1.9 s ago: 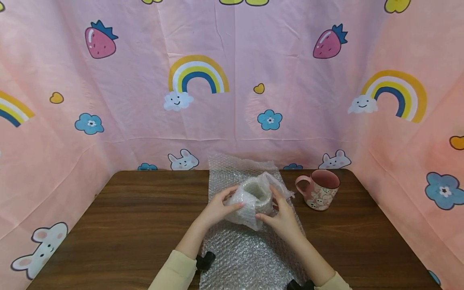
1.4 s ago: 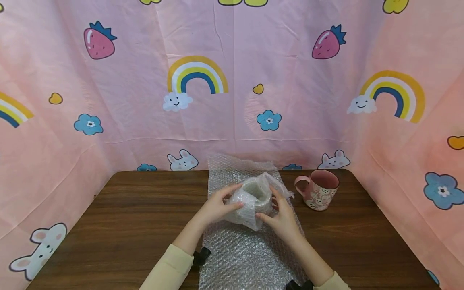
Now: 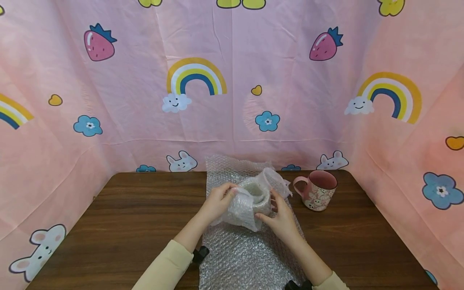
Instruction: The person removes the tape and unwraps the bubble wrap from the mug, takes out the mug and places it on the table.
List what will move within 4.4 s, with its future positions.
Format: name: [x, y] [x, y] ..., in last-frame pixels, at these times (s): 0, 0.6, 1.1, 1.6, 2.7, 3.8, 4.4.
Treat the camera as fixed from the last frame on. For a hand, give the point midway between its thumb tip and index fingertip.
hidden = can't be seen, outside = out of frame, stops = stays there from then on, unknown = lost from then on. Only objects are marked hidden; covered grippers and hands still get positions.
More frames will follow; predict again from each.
clear bubble wrap sheet: [248, 205] [247, 202] [245, 199] [243, 200] [241, 199] stops
left hand: [231, 190] [225, 186] [218, 182] [210, 180] [195, 185] [211, 197] [210, 202]

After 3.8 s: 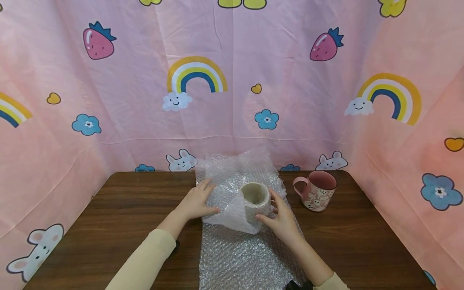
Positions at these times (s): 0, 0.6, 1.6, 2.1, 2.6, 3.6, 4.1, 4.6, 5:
clear bubble wrap sheet: [239, 200] [239, 200] [238, 202] [238, 202] [239, 202] [239, 205] [240, 209] [243, 213] [245, 213]
right hand: [255, 201] [255, 202] [259, 184] [255, 184] [256, 188] [263, 190] [269, 192] [277, 193] [280, 192]

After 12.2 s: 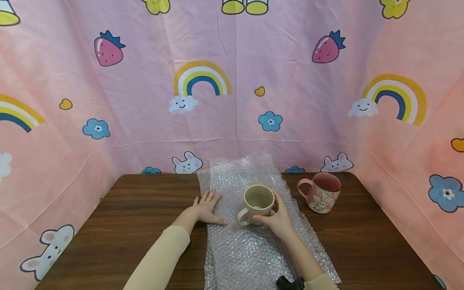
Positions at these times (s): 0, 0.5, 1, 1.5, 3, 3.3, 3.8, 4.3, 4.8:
cream ceramic mug: [258, 205] [262, 203] [270, 204] [280, 203] [331, 206] [341, 208] [349, 214] [349, 218] [348, 221]
right hand: [254, 202] [257, 201] [266, 202] [276, 202] [327, 203] [337, 205] [345, 212] [345, 216] [343, 219]

